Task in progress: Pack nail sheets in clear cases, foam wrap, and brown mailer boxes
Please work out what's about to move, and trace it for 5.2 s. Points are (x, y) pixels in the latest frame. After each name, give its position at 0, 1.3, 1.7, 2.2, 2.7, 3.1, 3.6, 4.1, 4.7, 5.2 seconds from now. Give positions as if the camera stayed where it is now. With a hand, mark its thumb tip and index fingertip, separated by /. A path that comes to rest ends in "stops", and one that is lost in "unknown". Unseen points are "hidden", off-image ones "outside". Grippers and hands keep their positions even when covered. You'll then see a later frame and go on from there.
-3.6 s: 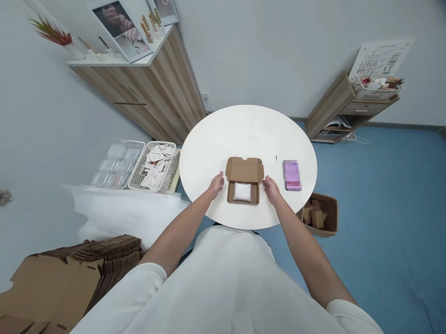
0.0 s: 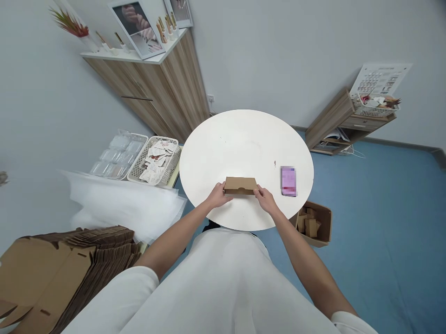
brown cardboard mailer box: (240, 186) (241, 179) (239, 179) (239, 183) (238, 189) (240, 185) (238, 189) (235, 195) (236, 198) (238, 198)
left hand: (233, 199)/(231, 187) (226, 175)/(228, 177) (225, 178)/(226, 179) (227, 183)/(226, 178) (226, 182)/(229, 188) (228, 184)/(228, 186) (225, 196)/(224, 185) unknown
right hand: (255, 190)/(253, 190) (256, 173)/(254, 181) (254, 173)/(252, 181) (255, 183)/(253, 178) (254, 179)/(254, 183) (254, 184)/(255, 182) (251, 197)/(253, 191) (244, 206)/(251, 196) (247, 204)/(253, 196) (249, 203)/(253, 197)

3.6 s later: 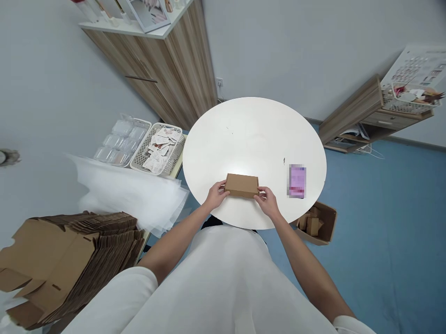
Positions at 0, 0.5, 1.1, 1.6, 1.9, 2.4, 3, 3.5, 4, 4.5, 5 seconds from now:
brown cardboard mailer box: (242, 186) (239, 191) (239, 194) (242, 195) (277, 205) (359, 240) (363, 227) hidden hidden hidden hidden
right hand: (256, 197)/(257, 189) (247, 204)/(255, 194) (251, 202)/(258, 194) (253, 202)/(257, 195) (290, 217)/(296, 208) (369, 256)/(375, 256) (356, 244)/(361, 241) (298, 202)/(300, 194) (286, 188)/(292, 181) (233, 185)/(229, 176) (192, 179)/(189, 175)

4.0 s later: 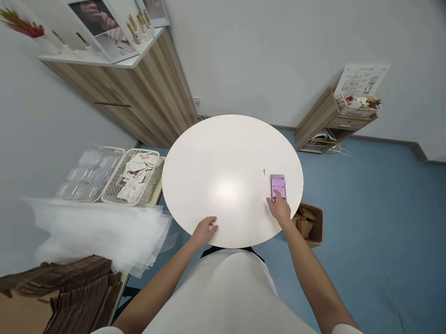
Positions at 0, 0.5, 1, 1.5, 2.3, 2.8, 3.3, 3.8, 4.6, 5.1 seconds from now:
pink press-on nail sheet: hidden hidden hidden hidden (126, 192) (133, 188) (186, 198) (226, 205) (226, 203) (210, 204)
left hand: (217, 225)/(218, 219) (190, 220)/(189, 212) (138, 214)/(137, 208) (134, 200)/(135, 200) (121, 196)/(116, 192) (128, 191)/(130, 191) (179, 199)/(183, 196) (219, 212)/(218, 211) (220, 217)/(217, 198) (204, 214)/(206, 194)
right hand: (268, 199)/(274, 191) (215, 205)/(211, 196) (172, 204)/(169, 200) (142, 193)/(140, 192) (133, 187)/(135, 188) (135, 185)/(142, 185) (195, 197)/(194, 197) (233, 211)/(236, 199) (230, 215)/(236, 195) (215, 215)/(221, 194)

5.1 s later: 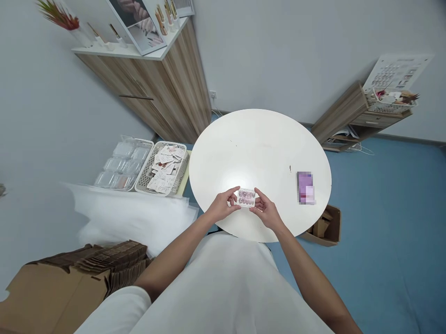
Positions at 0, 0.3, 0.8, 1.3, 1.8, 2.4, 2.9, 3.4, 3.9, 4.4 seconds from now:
pink press-on nail sheet: (246, 198) (238, 196) (213, 186) (202, 184) (201, 185) (200, 173) stops
left hand: (240, 208)/(240, 187) (232, 205)/(233, 186) (208, 194)/(207, 182) (198, 192)/(199, 182) (199, 194)/(197, 182) (198, 184)/(196, 171) (197, 182)/(196, 169) (198, 184)/(195, 169) (198, 192)/(195, 181) (198, 222)/(198, 214)
right hand: (251, 209)/(255, 189) (245, 207)/(248, 188) (219, 195)/(220, 180) (207, 190)/(208, 177) (205, 192)/(209, 179) (203, 184)/(208, 170) (202, 183)/(208, 169) (202, 185)/(209, 170) (209, 197)/(212, 183) (219, 212)/(217, 207)

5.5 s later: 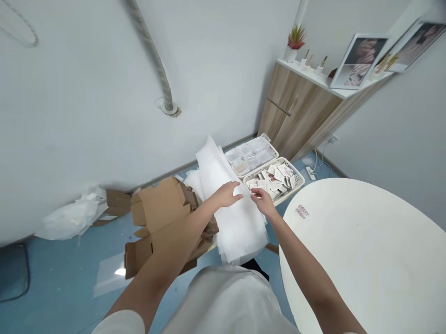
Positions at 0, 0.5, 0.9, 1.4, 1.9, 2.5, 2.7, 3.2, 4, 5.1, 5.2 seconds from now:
clear hinged plastic case: hidden (232, 158) (231, 158) (234, 159) (247, 177) (299, 273) (322, 314) outside outside outside outside
left hand: (242, 196)/(241, 184) (230, 161)/(226, 152) (231, 163)/(226, 156) (228, 160)/(227, 156) (243, 173)/(238, 163) (291, 272)/(292, 260) (322, 307)/(322, 294) outside/(381, 323) outside outside outside
right hand: (252, 195)/(251, 190) (237, 163)/(240, 157) (235, 162)/(239, 158) (241, 160)/(240, 157) (258, 179)/(259, 177) (323, 298)/(321, 284) outside/(344, 324) outside outside outside outside

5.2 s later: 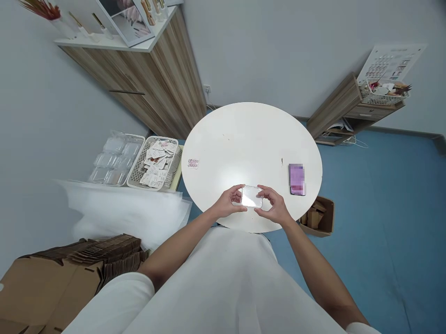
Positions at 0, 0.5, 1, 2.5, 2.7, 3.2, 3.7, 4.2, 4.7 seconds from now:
clear hinged plastic case: (252, 196) (253, 192) (252, 195) (253, 187) (252, 188) (252, 187) (251, 186) (251, 186) (248, 183)
left hand: (248, 210)/(247, 186) (245, 203)/(244, 183) (243, 204)/(243, 189) (245, 203)/(243, 190) (244, 202)/(243, 190) (243, 200)/(244, 190) (244, 201)/(244, 191) (244, 204)/(244, 193) (201, 182)/(200, 174)
right hand: (257, 210)/(258, 196) (258, 205)/(259, 192) (264, 190)/(259, 187) (261, 203)/(261, 190) (260, 202)/(260, 190) (259, 201)/(257, 190) (258, 202)/(257, 190) (259, 203)/(258, 191) (226, 186)/(226, 179)

